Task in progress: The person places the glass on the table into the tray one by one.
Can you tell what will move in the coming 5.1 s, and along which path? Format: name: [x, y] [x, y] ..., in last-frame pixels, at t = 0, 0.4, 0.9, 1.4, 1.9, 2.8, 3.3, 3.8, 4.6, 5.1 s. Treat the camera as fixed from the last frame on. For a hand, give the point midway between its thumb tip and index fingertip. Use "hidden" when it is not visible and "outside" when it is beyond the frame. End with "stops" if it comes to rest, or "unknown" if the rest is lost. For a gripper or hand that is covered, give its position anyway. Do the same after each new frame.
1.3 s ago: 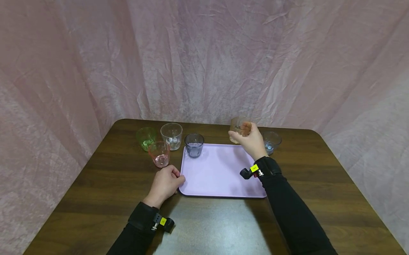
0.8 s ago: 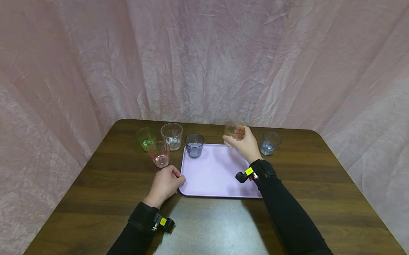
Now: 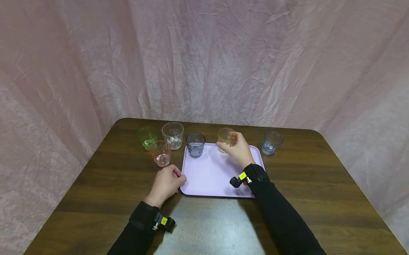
right hand: [221, 138] [218, 141] [218, 142] [217, 144] [217, 143] [222, 139] [228, 132] [237, 127] [258, 120] [271, 117]

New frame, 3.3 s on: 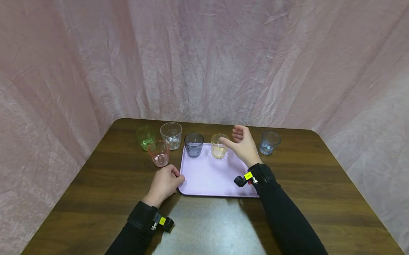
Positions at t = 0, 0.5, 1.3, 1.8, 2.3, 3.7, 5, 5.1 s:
right hand: [227, 132] [236, 127] [256, 120] [269, 118] [278, 121] [270, 134] [266, 141] [266, 140]

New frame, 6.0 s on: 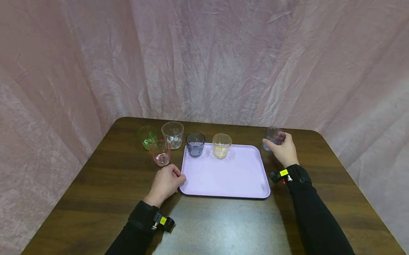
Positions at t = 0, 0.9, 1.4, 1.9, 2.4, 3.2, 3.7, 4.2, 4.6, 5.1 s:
blue glass: [273, 139] [270, 135] [265, 135] [259, 137] [256, 140] [249, 145] stops
right hand: [270, 136] [267, 133] [262, 133] [256, 135] [251, 138] [244, 144] [244, 146] [244, 146] [245, 146] [252, 144]

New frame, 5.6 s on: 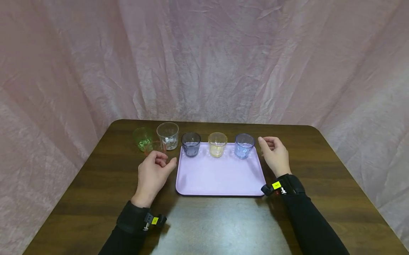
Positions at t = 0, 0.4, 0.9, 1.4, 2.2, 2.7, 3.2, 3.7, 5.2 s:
pink glass: [156, 151] [156, 151] [156, 151] [155, 153] [158, 152] [164, 148] [171, 145] [179, 145] [212, 149]
left hand: [169, 159] [154, 146] [155, 150] [156, 153] [158, 152] [165, 149] [171, 147] [180, 147] [212, 151]
right hand: [259, 140] [262, 150] [262, 165] [260, 172] stops

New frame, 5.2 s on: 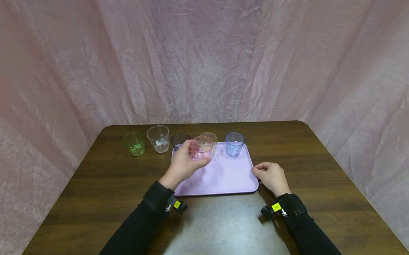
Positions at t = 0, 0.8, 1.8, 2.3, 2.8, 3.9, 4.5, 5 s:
pink glass: [201, 149] [218, 153] [236, 163] [238, 164] stops
left hand: [202, 151] [218, 155] [235, 165] [237, 166] [235, 164] [228, 158] [221, 153] unknown

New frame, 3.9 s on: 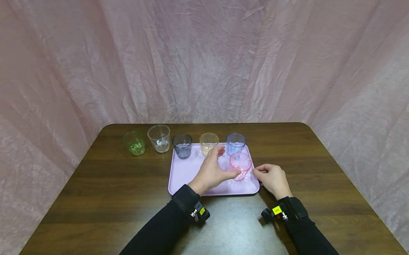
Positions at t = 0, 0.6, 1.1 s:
left hand: [229, 159] [222, 154] unknown

